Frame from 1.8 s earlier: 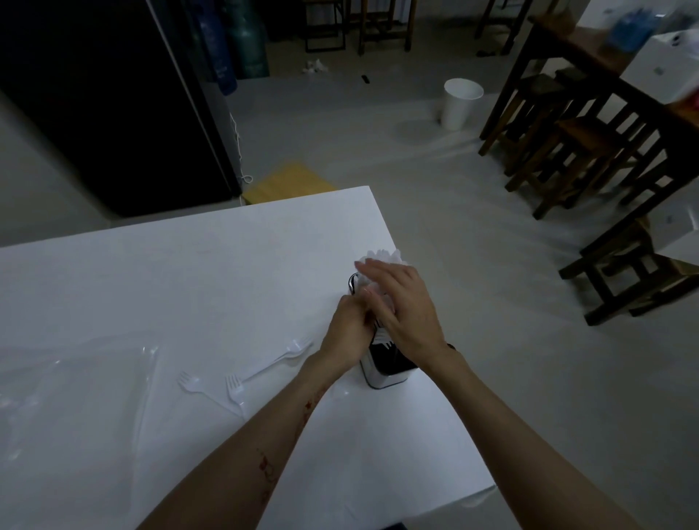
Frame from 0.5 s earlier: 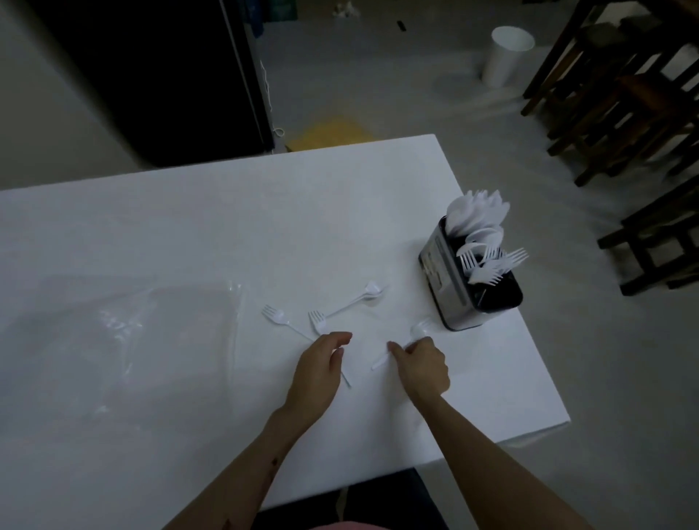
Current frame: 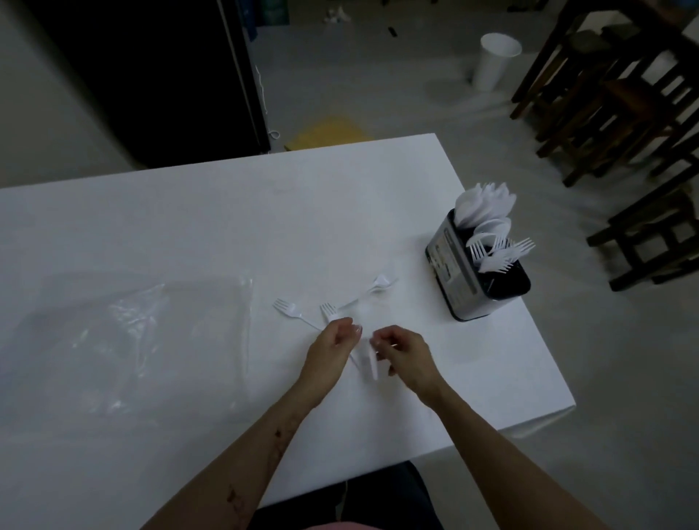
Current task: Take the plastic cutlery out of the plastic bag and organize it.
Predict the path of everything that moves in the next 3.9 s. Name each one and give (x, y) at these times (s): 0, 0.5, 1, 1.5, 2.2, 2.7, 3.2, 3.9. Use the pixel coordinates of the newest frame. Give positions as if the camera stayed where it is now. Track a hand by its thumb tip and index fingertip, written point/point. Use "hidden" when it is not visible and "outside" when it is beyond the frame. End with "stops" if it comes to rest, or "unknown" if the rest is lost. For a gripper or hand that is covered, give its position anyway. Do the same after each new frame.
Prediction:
white plastic fork: (372, 358) (300, 349) (292, 351) (281, 354) (285, 355) (318, 341) (326, 332) (323, 328)
white plastic fork: (341, 338) (340, 333) (290, 347) hidden hidden hidden hidden hidden
white plastic fork: (305, 320) (305, 320) (304, 320) (281, 348) hidden hidden hidden hidden
white plastic fork: (364, 294) (364, 294) (364, 294) (364, 294) (371, 293) (365, 300) (331, 325) hidden
white plastic fork: hidden hidden hidden hidden hidden (354, 288) (354, 288) (321, 314)
left hand: (357, 327)/(357, 322) (292, 336)/(295, 333) (288, 337)/(287, 332) (277, 334)/(283, 333) (284, 342)/(288, 336) (321, 324)/(323, 322) (330, 312)/(332, 312) (329, 309)/(326, 307)
right hand: (376, 338)/(372, 340) (354, 353)/(361, 354) (324, 339)/(333, 340) (319, 338)/(321, 345) (346, 318)/(353, 315) (369, 316)/(383, 302) (344, 331)/(344, 325) (338, 340)/(346, 336)

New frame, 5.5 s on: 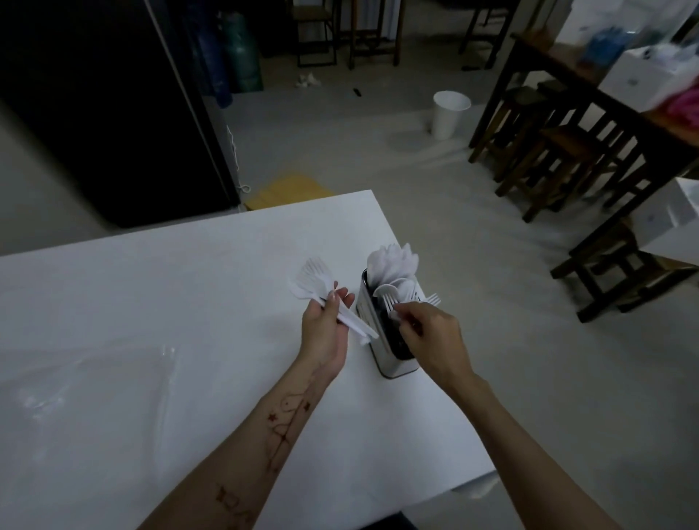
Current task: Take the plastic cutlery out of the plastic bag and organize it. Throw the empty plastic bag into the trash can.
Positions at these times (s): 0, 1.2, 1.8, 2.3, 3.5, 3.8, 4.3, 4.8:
metal cutlery holder with black rim: (389, 331) (389, 331) (389, 331) (382, 307) (269, 258) stops
clear plastic bag: (79, 432) (79, 432) (79, 432) (79, 432) (79, 432) (96, 434) (214, 405) (158, 422)
left hand: (335, 297)/(338, 286) (393, 334)/(384, 311) (358, 319)/(360, 297) (332, 259)/(355, 263) (105, 374)/(109, 357) (23, 462)/(11, 443) (112, 471)/(106, 432) (26, 455)/(13, 466)
right hand: (404, 322)/(396, 311) (401, 318)/(393, 293) (397, 348)/(443, 306) (377, 344)/(411, 309) (197, 371)/(210, 358) (120, 439)/(157, 421) (234, 378)/(244, 370) (80, 469)/(83, 452)

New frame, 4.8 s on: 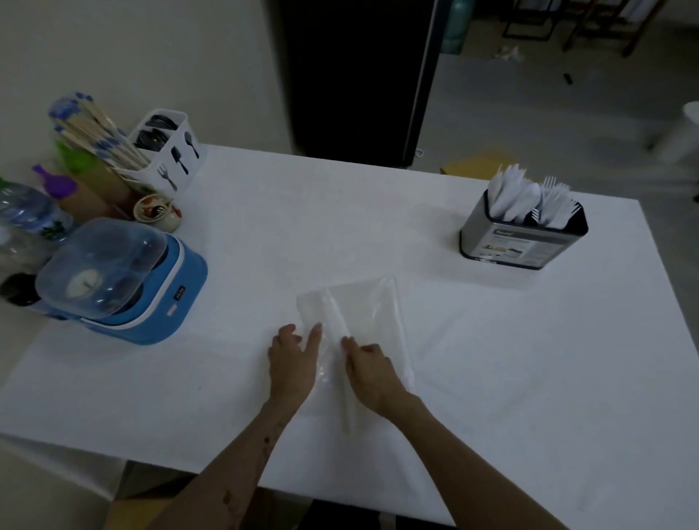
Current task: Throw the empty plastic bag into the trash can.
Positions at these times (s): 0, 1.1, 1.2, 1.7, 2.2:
clear plastic bag: (356, 341) outside outside (616, 415) (652, 416)
left hand: (319, 327)/(295, 329) outside outside (627, 424)/(617, 423) (653, 406)/(641, 385)
right hand: (348, 358)/(342, 343) outside outside (640, 442)/(641, 440) (662, 435)/(659, 431)

